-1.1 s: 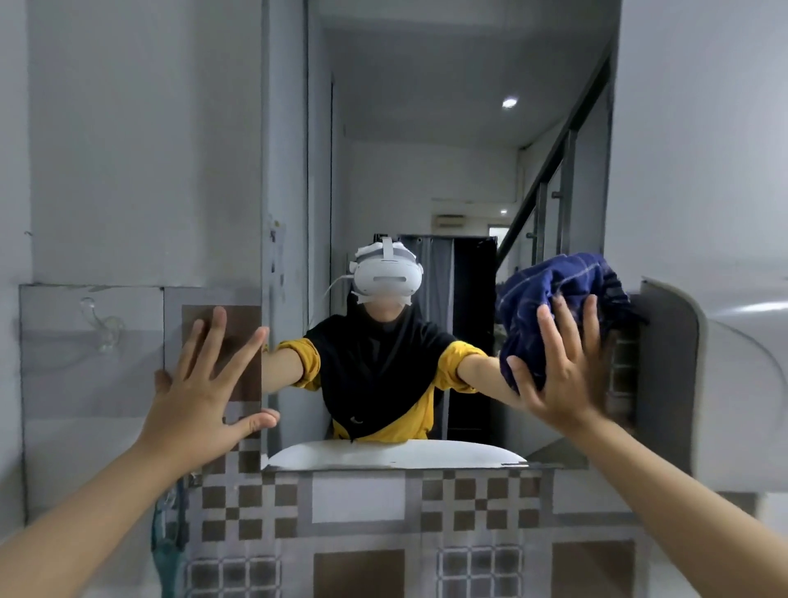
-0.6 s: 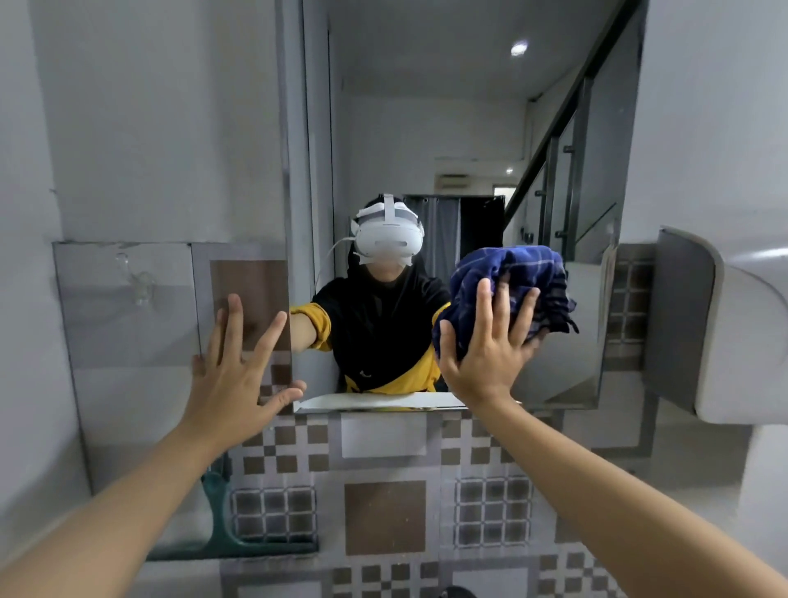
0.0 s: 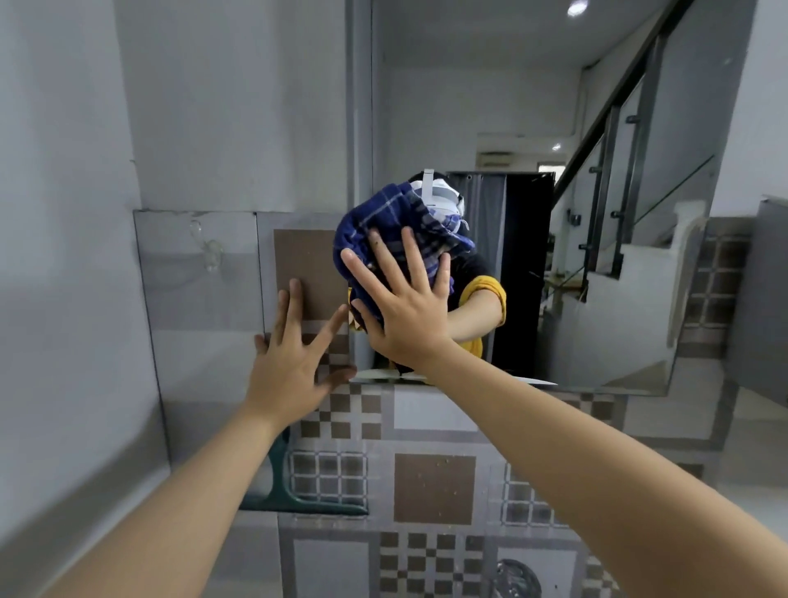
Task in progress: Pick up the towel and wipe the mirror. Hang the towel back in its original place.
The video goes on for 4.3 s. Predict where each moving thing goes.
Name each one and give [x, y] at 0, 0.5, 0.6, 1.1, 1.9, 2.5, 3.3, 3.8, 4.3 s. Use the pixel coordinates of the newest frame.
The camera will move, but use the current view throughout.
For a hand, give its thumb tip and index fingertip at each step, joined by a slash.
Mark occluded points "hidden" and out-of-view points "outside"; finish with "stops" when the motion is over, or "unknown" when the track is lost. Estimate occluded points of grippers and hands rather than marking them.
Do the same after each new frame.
blue plaid towel: [396, 247] [431, 282] [450, 284] [623, 312] [468, 339] [289, 349] [223, 347] [201, 280] [214, 293]
left hand: [358, 367]/[340, 302] [355, 370]/[338, 313] [354, 369]/[339, 313] [354, 370]/[339, 314] [345, 356]/[336, 308] [251, 310]/[279, 311] [181, 302]/[207, 280] [165, 231]/[164, 206] [183, 260]/[184, 235]
right hand: [360, 292]/[353, 249] [411, 333]/[391, 297] [430, 336]/[411, 299] [575, 352]/[590, 311] [416, 357]/[458, 324] [277, 338]/[298, 287] [271, 305]/[232, 304] [183, 227]/[182, 205] [198, 231]/[206, 222]

